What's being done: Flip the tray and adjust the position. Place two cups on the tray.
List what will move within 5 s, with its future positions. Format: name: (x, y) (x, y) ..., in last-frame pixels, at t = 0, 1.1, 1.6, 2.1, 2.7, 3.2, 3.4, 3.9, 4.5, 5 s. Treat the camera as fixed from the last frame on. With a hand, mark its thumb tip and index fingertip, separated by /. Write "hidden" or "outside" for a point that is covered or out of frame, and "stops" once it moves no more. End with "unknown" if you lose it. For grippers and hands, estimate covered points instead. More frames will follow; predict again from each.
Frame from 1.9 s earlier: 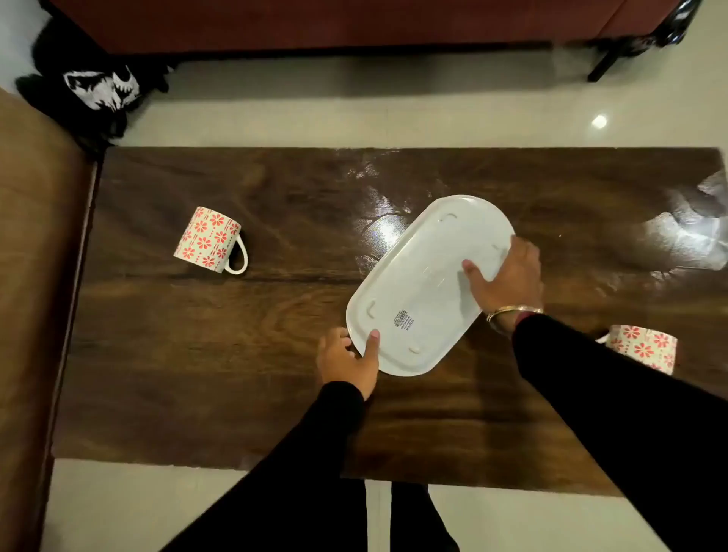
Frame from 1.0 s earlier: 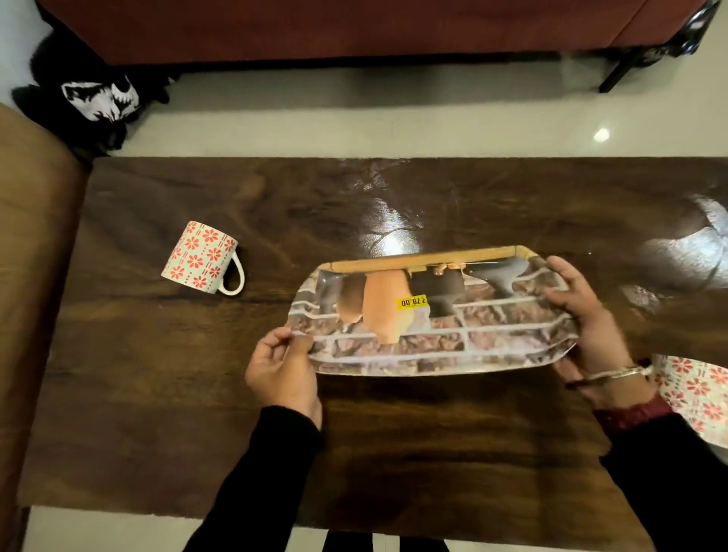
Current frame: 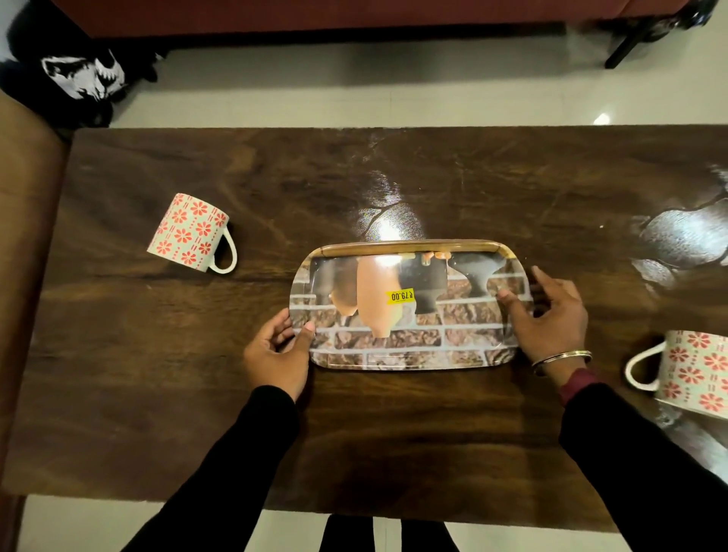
printed serving tray: (411, 305) (396, 315) stops
white mug with red flowers: (697, 373) (688, 368) (637, 309) (492, 293) (495, 298) stops
white mug with red flowers: (189, 232) (189, 232) (189, 232) (189, 232) (189, 232) (189, 232) (195, 235) (323, 267) (346, 292) (341, 292)
left hand: (310, 325)/(286, 312) (466, 363)/(439, 337) (437, 344)/(411, 318) (380, 339)/(356, 314) (314, 321)/(285, 300) (220, 344)/(186, 331) (219, 357)/(186, 345) (263, 336)/(235, 318) (297, 338)/(277, 316) (296, 313)/(286, 299)
right hand: (502, 292)/(533, 270) (596, 373)/(553, 354) (645, 300)/(644, 315) (468, 317)/(512, 264) (369, 298)/(412, 260) (185, 244)/(127, 220) (186, 247)/(150, 233) (287, 300)/(318, 235) (326, 327)/(354, 257) (526, 333)/(536, 319)

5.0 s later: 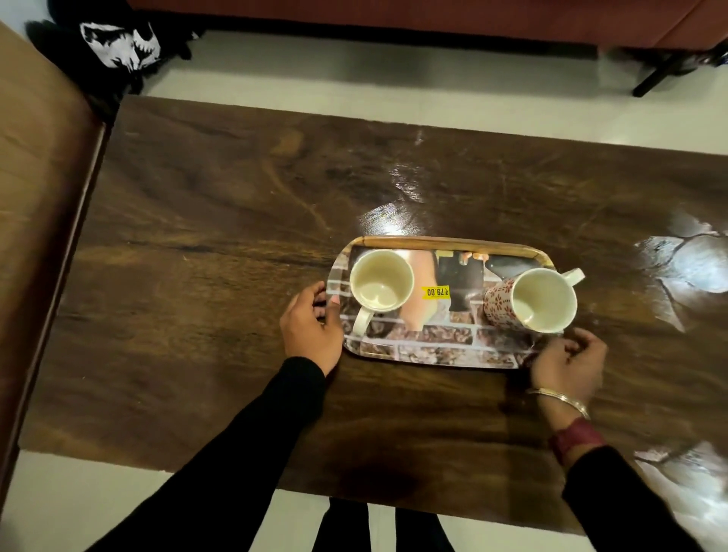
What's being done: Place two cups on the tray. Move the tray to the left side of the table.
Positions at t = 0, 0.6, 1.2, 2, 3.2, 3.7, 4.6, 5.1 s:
printed serving tray: (444, 302) (445, 303) (343, 264) (157, 221) (139, 210) (132, 211) stops
white mug with red flowers: (531, 302) (531, 302) (404, 215) (141, 135) (120, 125) (128, 127) stops
white mug with red flowers: (381, 282) (381, 282) (276, 284) (123, 268) (104, 254) (82, 255) stops
left hand: (332, 298)/(323, 284) (334, 296)/(328, 284) (244, 319)/(236, 307) (126, 315)/(122, 323) (119, 304)/(120, 312) (210, 280)/(188, 276) (365, 269)/(326, 190) (428, 283)/(391, 204)
right hand: (559, 340)/(568, 328) (554, 324)/(553, 315) (450, 225)/(449, 213) (207, 142)/(199, 123) (181, 114)/(183, 109) (260, 178)/(278, 141) (425, 260)/(499, 197) (490, 264)/(570, 214)

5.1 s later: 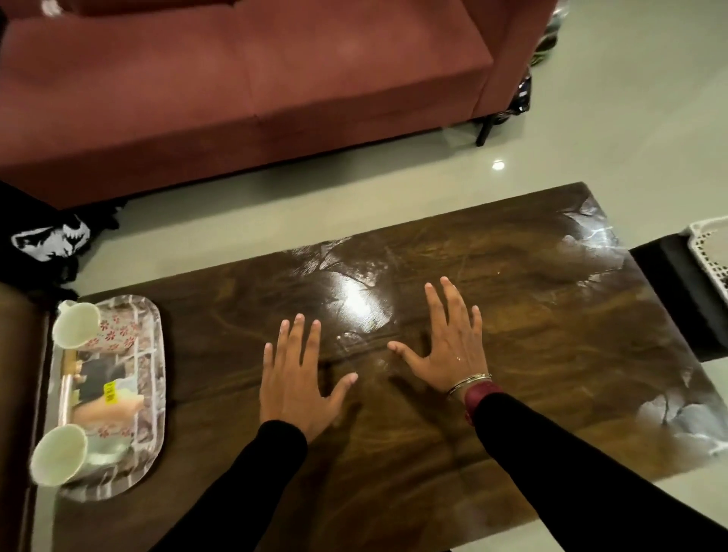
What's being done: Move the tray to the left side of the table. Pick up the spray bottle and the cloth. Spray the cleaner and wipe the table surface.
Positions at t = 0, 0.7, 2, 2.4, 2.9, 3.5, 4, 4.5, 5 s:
white and blue spray bottle: hidden outside outside (652, 276) (633, 283) (641, 300) (649, 337) (679, 410) outside
brown checked cloth: hidden outside outside (665, 263) (633, 236) (614, 231) (618, 261) (664, 322) (693, 389)
left hand: (354, 369)/(312, 320) (685, 321)/(631, 274) outside (631, 262)/(628, 258) (615, 264)/(606, 256) (625, 280)/(610, 271) (635, 314)/(620, 305) (666, 377)/(647, 365) (721, 449)/(694, 431)
right hand: (391, 338)/(431, 283) (714, 298)/outside outside (612, 298)/(605, 263) (605, 270)/(590, 235) (590, 264)/(565, 236) (598, 298)/(569, 264) (642, 361)/(610, 316) (667, 433)/(631, 385)

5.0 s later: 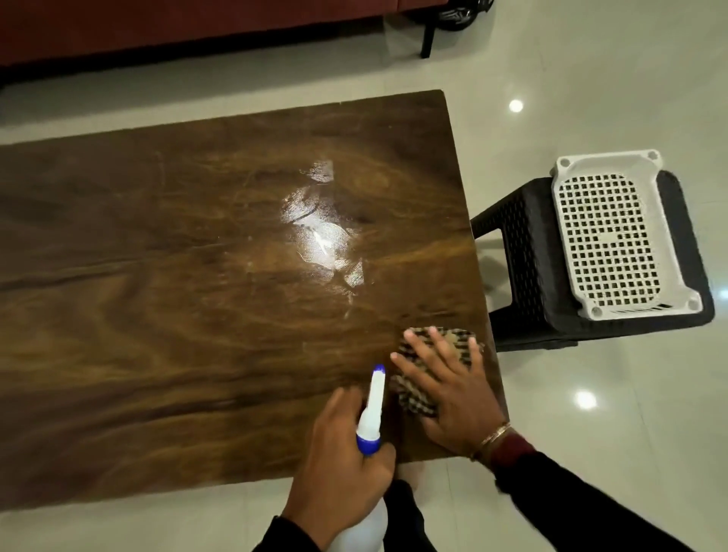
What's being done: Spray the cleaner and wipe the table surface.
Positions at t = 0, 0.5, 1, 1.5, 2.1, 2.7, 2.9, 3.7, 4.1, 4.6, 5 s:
white and blue spray bottle: (362, 489) (383, 510) (341, 520) (264, 505) (216, 405) (241, 295) (244, 263) (211, 262) (153, 316) (128, 396) (125, 472)
brown checked cloth: (435, 368) (472, 414) (361, 407) (319, 348) (299, 289) (284, 216) (330, 224) (302, 120) (261, 244) (227, 279) (263, 223)
left hand: (390, 445)/(380, 418) (418, 465)/(403, 436) (368, 464)/(366, 411) (294, 447)/(290, 419) (250, 353)/(234, 344) (265, 248)/(259, 234) (266, 215)/(256, 210) (231, 217)/(220, 209) (180, 270)/(174, 259) (164, 346)/(153, 330) (158, 420)/(151, 402)
right hand: (419, 414)/(396, 354) (447, 450)/(436, 387) (329, 440)/(320, 398) (292, 367)/(292, 321) (276, 310)/(281, 265) (266, 240)/(259, 197) (305, 252)/(304, 205) (276, 142)/(287, 100) (263, 280)/(231, 237) (225, 316)/(197, 262) (237, 248)/(246, 198)

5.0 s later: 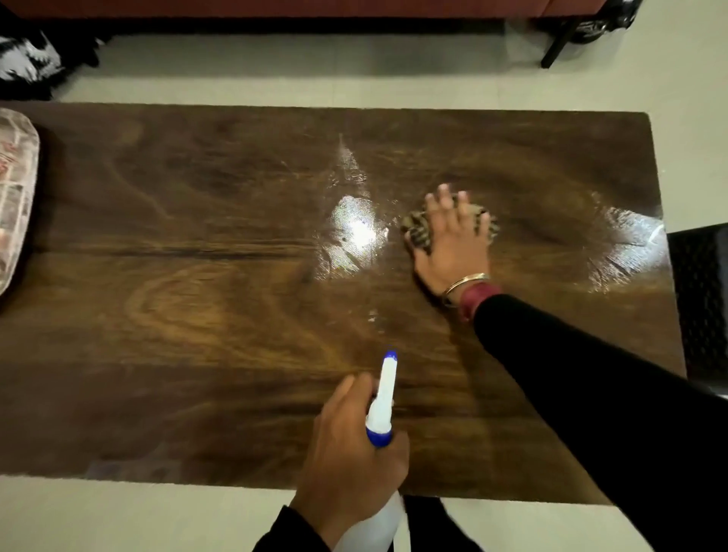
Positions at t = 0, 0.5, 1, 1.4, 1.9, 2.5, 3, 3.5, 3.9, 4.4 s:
white and blue spray bottle: (372, 484) outside outside outside (264, 550) (264, 428) (293, 327) (282, 263) (260, 252) (216, 239)
brown checked cloth: (448, 228) (467, 351) (510, 442) (329, 426) (343, 330) (365, 242) (405, 214) (346, 246) (333, 125) (346, 132)
left hand: (394, 430)/(384, 410) (412, 480)/(392, 442) (375, 520)/(365, 491) (333, 520)/(324, 469) (302, 480)/(285, 442) (297, 369)/(284, 353) (321, 275)/(308, 262) (306, 209)/(296, 208) (287, 208)/(273, 198) (239, 192)/(228, 181)
right hand: (416, 249)/(432, 198) (437, 382)/(445, 319) (474, 472)/(489, 408) (301, 455)/(298, 407) (309, 363)/(318, 302) (327, 264)/(352, 213) (379, 242)/(394, 186) (318, 283)/(311, 235) (304, 144)/(322, 99) (323, 157)/(339, 111)

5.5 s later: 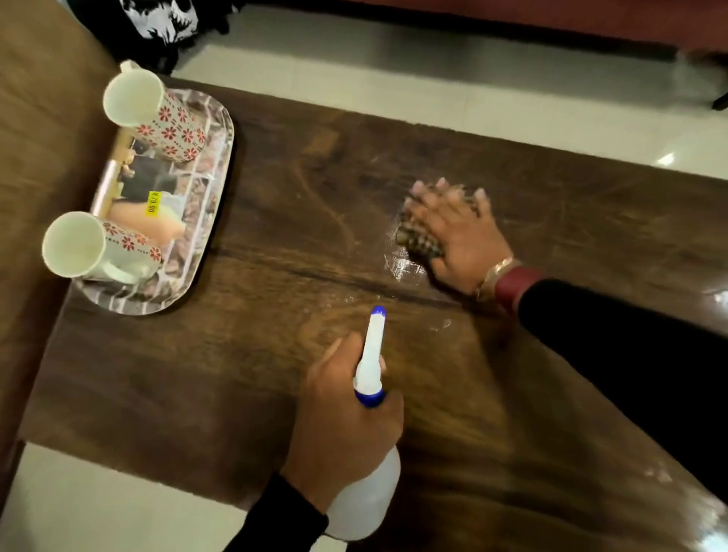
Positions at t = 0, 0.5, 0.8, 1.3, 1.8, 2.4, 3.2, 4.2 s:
white and blue spray bottle: (364, 450) outside outside outside outside outside (213, 417) (251, 293)
brown checked cloth: (437, 222) (384, 404) (418, 306) (382, 471) (328, 468) (268, 460) (313, 362) (309, 135)
left hand: (393, 384)/(379, 363) (366, 475)/(356, 452) (366, 535)/(346, 514) outside outside/(267, 549) outside/(224, 522) (240, 352)/(231, 345) (265, 245)/(251, 238)
right hand: (431, 259)/(411, 199) (383, 458)/(347, 397) (398, 350)/(395, 284) (376, 512)/(346, 454) (307, 514)/(284, 454) (249, 508)/(225, 460) (307, 404)/(270, 355) (287, 166)/(287, 116)

